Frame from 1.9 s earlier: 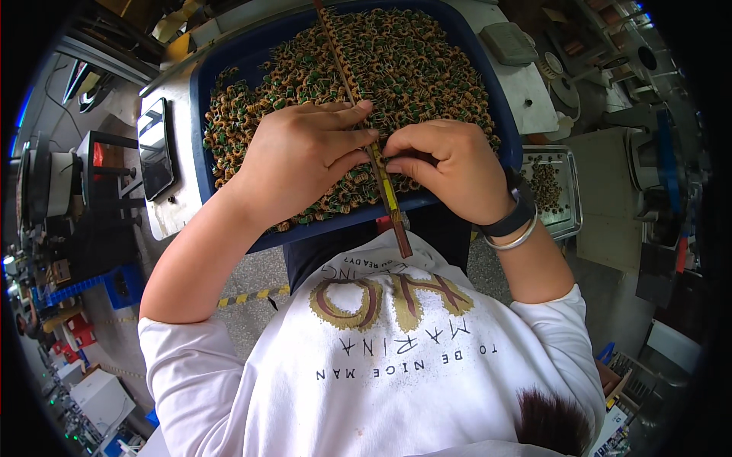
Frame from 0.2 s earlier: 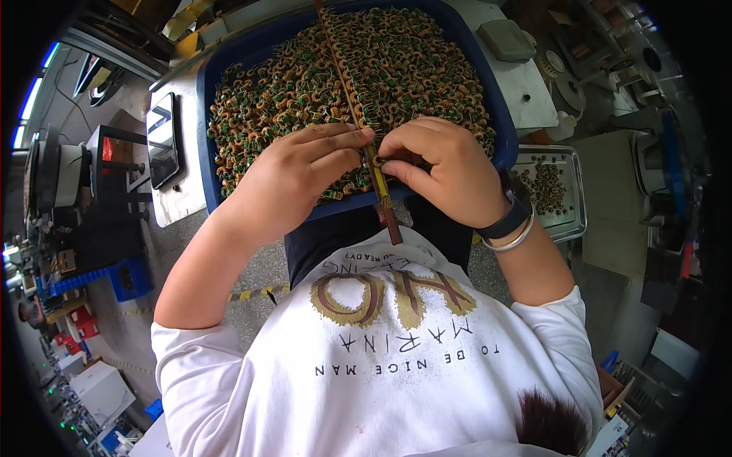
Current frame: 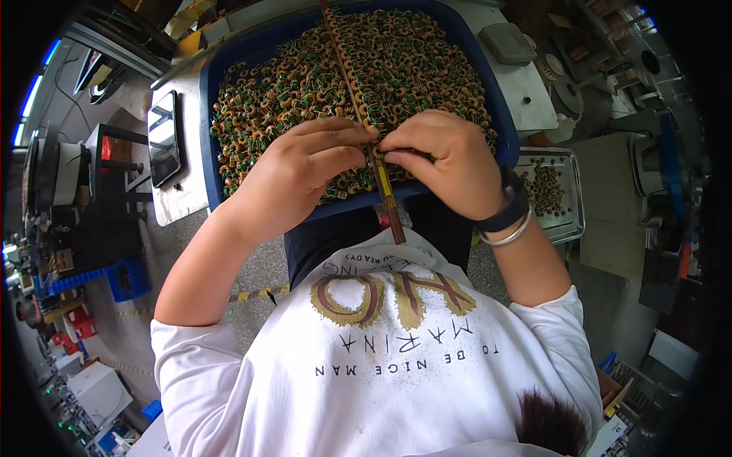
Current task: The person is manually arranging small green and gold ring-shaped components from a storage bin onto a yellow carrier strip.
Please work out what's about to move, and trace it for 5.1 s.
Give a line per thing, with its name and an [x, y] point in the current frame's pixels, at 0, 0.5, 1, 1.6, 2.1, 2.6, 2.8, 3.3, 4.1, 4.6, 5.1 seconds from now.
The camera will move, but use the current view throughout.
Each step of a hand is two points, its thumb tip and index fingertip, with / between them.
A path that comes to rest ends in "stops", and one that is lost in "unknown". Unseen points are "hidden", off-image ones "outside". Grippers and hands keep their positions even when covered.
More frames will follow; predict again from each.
small green and gold ring component: hidden hidden hidden [414, 119] [395, 178] [387, 186] [388, 186] [389, 181] hidden hidden hidden
left hand: [337, 164]/[361, 154] [369, 171]/[380, 140] [365, 184]/[385, 146] [324, 133]/[340, 100] [363, 193]/[387, 158] [367, 194]/[388, 163] [369, 195]/[390, 164] [309, 109]/[320, 52] [241, 26]/[241, 19] stops
right hand: [394, 157]/[394, 142] [404, 180]/[408, 164] [398, 175]/[398, 162] [427, 123]/[420, 108] [412, 179]/[413, 167] [403, 196]/[405, 182] [403, 193]/[405, 180] [455, 122]/[454, 103] outside/[424, 2] stops

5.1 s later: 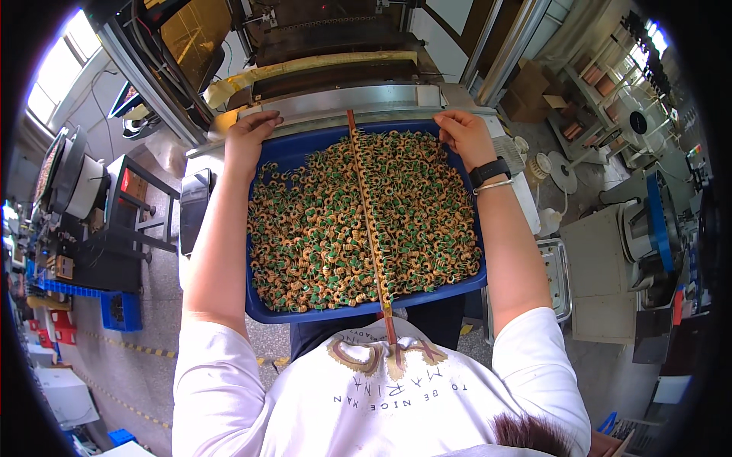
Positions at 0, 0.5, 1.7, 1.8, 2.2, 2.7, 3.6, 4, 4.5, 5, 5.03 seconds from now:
yellow-brown carrier strip: [369, 225] [369, 225] [369, 225] [369, 225] [369, 225] [369, 225] [369, 225] [369, 225] [369, 225] [385, 205] [394, 200]
yellow-brown carrier strip: [332, 22] [332, 22] [332, 22] [332, 22] [332, 22] [332, 22] [342, 78] [420, 192] [460, 204] stops
left hand: [272, 121]/[277, 112] [273, 120]/[277, 112] [268, 119]/[273, 110] [268, 119]/[273, 110] [263, 117]/[269, 108] [247, 107]/[250, 102] [221, 88]/[224, 86] [287, 90]/[293, 83] [373, 338]/[371, 332] [371, 338]/[383, 314] [368, 338]/[382, 314]

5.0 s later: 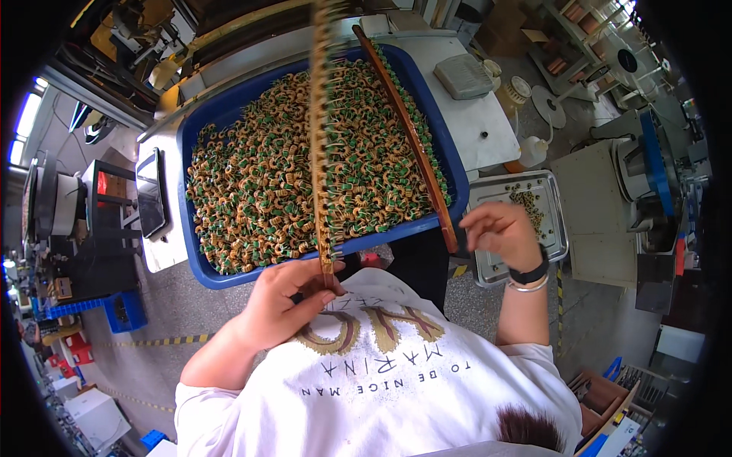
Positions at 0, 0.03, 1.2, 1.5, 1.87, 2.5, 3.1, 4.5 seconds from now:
yellow-brown carrier strip: [320, 143] [329, 135] [276, 25] [269, 27] [264, 25] [264, 25] [264, 25] hidden
yellow-brown carrier strip: [412, 133] [412, 133] [412, 133] [412, 133] [412, 133] [412, 133] [428, 144] [470, 225]
left hand: [326, 293]/[336, 265] [322, 293]/[334, 265] [172, 64]/[176, 63] [175, 69]/[174, 67] [185, 75]/[178, 74] [291, 145]/[302, 119] [277, 117]/[280, 50] [430, 249]/[417, 259]
right hand: [479, 235]/[464, 218] [485, 222]/[472, 210] outside outside [408, 5]/[409, 3] [476, 143]/[467, 148] [533, 253]/[521, 236] [499, 215]/[496, 217]

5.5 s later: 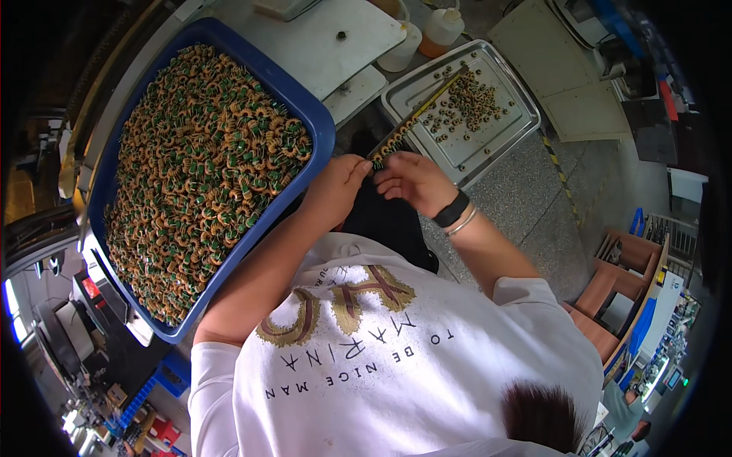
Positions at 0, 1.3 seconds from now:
left hand: [368, 162]/[364, 173] [384, 154]/[376, 164]
right hand: [395, 153]/[387, 160] [440, 114]/[437, 115]

